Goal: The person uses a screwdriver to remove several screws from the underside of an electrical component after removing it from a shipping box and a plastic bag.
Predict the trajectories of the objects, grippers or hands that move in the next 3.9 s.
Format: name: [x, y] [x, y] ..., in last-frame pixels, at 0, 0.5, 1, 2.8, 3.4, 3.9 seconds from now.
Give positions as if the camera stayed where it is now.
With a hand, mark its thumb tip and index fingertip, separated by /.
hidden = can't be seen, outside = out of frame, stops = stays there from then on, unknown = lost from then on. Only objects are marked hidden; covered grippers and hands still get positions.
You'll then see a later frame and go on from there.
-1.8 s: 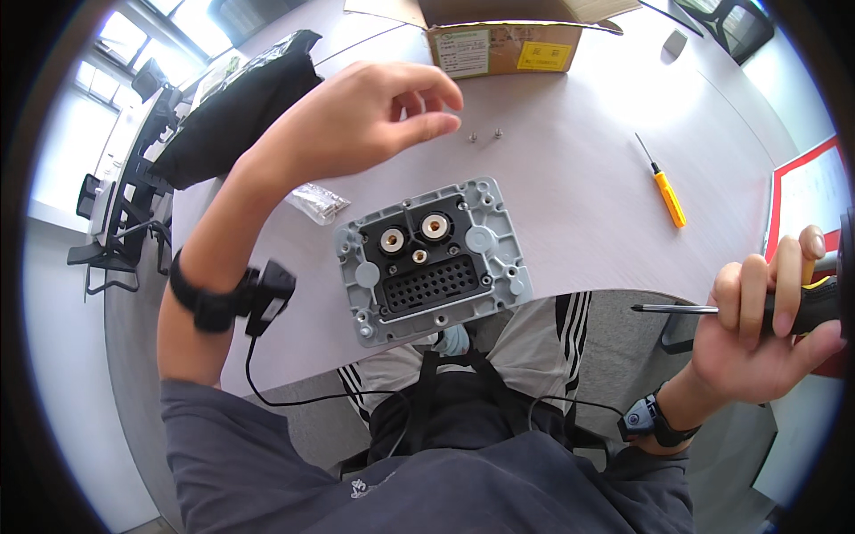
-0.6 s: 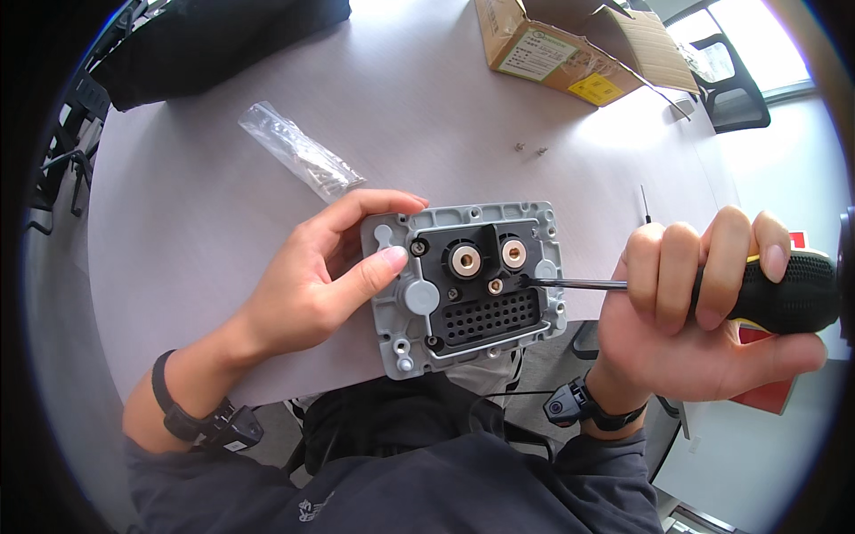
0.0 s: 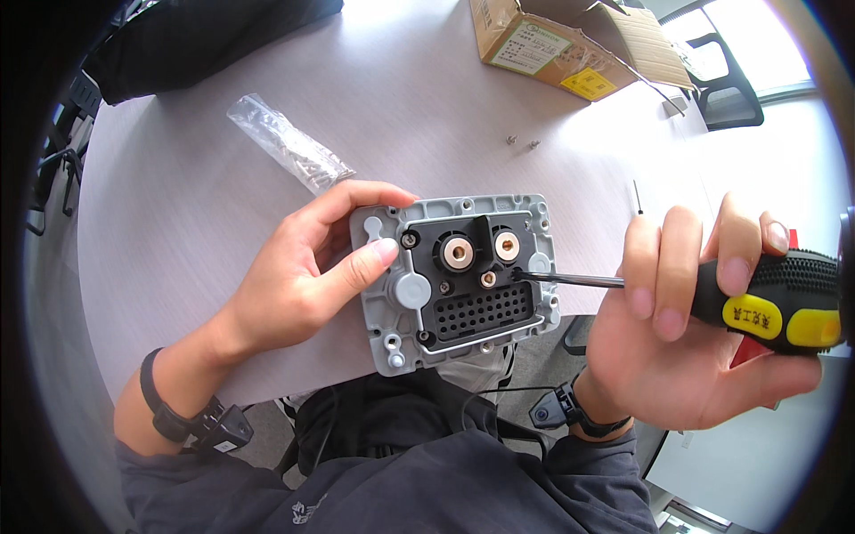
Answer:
black and yellow screwdriver: [728, 295] [709, 304] [699, 295] [708, 296] [689, 308] [712, 232]
left hand: [391, 253]/[408, 208] [396, 247]/[407, 207] [410, 249]/[414, 202] [407, 254]/[406, 198] [406, 242]/[410, 195] [412, 235]/[409, 163]

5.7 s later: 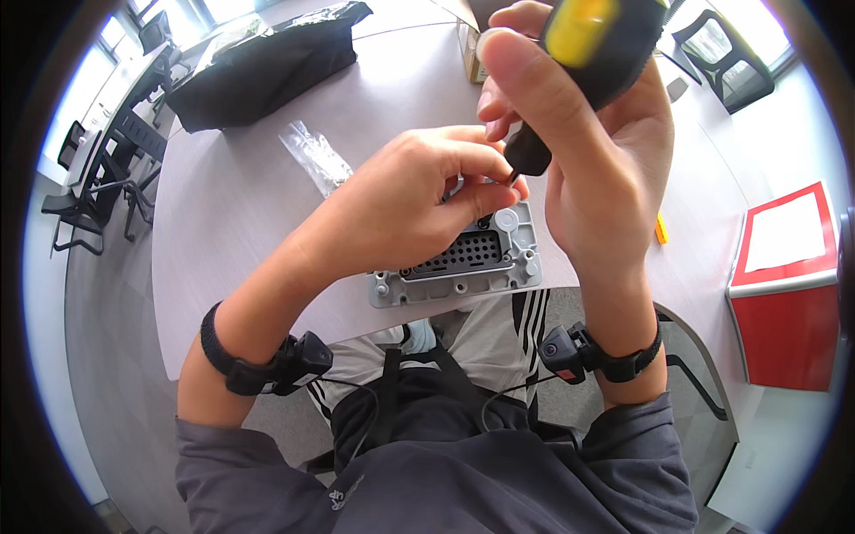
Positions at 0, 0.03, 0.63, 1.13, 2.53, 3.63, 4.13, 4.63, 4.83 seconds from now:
black and yellow screwdriver: [568, 87] [571, 87] [579, 98] [557, 89] [597, 90] [556, 108] [592, 121] [570, 111] [673, 143]
left hand: [523, 223]/[498, 196] [523, 224]/[500, 199] [514, 205]/[504, 169] [514, 206]/[491, 177] [526, 212]/[507, 188] [515, 211]/[472, 193] [480, 222]/[487, 210] [478, 223]/[479, 215] [481, 225]/[480, 216]
right hand: [464, 16]/outside [466, 16]/outside [497, 30]/outside [487, 39]/outside outside/[568, 11] [547, 64]/[543, 10] [672, 114]/[589, 50] [665, 117]/[530, 28] [753, 171]/[625, 22]

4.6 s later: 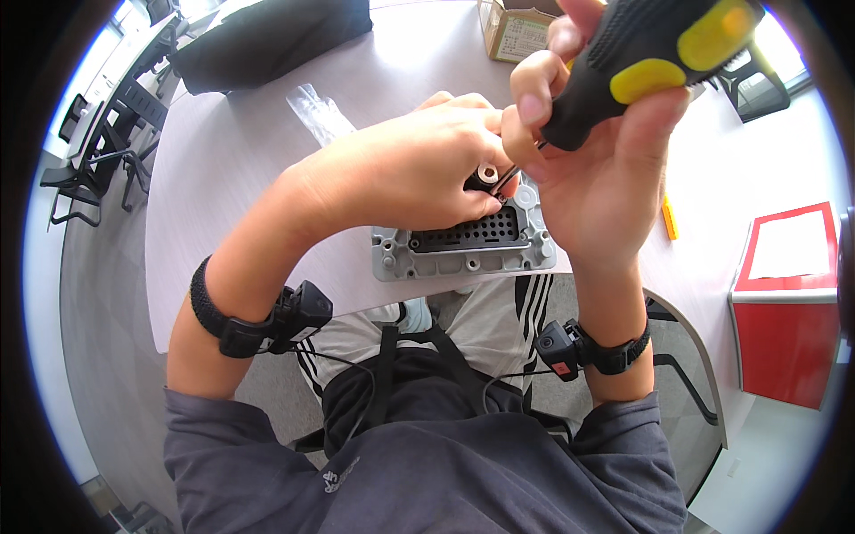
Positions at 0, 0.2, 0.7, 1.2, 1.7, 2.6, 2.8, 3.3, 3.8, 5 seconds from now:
black and yellow screwdriver: [608, 87] [711, 134] [765, 233] [752, 236] [754, 260] [737, 274] [734, 274] [712, 253] [685, 212] [643, 119]
gray and black electrical component: [465, 227] [465, 227] [465, 227] [465, 227] [465, 227] [465, 227] [465, 227] [465, 227] [465, 227] [426, 208]
small silver screw: hidden hidden hidden hidden [447, 122] hidden hidden [455, 101] stops
left hand: [492, 199]/[493, 191] [495, 201]/[494, 192] [494, 196]/[495, 179] [493, 186]/[482, 172] [457, 78]/[451, 78] [436, 101]/[432, 95] [439, 108]/[436, 102] [394, 90]/[397, 81] [368, 154]/[369, 147] [381, 174]/[387, 172]
right hand: [708, 106]/outside [787, 175]/[670, 8] [820, 309]/[800, 166] [806, 293]/[782, 168] [795, 297]/[778, 203] [774, 300]/[761, 225] [772, 299]/[756, 220] [767, 271]/[733, 187] [747, 201]/[704, 168] [713, 87]/[660, 74]

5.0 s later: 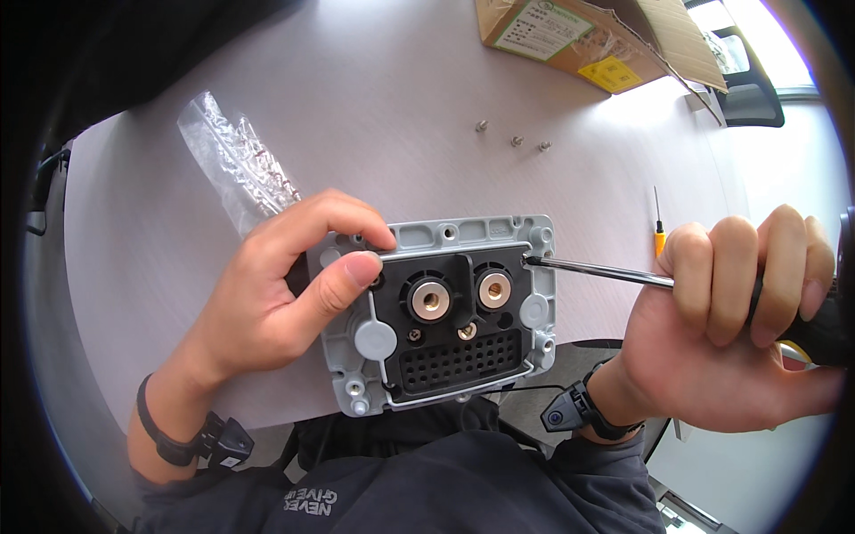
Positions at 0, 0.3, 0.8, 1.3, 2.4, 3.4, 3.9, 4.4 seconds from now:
black and yellow screwdriver: [755, 300] [751, 290] [738, 296] [744, 288] [723, 269] [738, 306] [749, 308] [736, 307]
left hand: [375, 269]/[377, 246] [377, 266]/[379, 248] [379, 264]/[381, 246] [381, 262]/[383, 241] [394, 257]/[396, 233] [389, 259]/[402, 240] [391, 248]/[400, 233] [391, 277]/[404, 253]

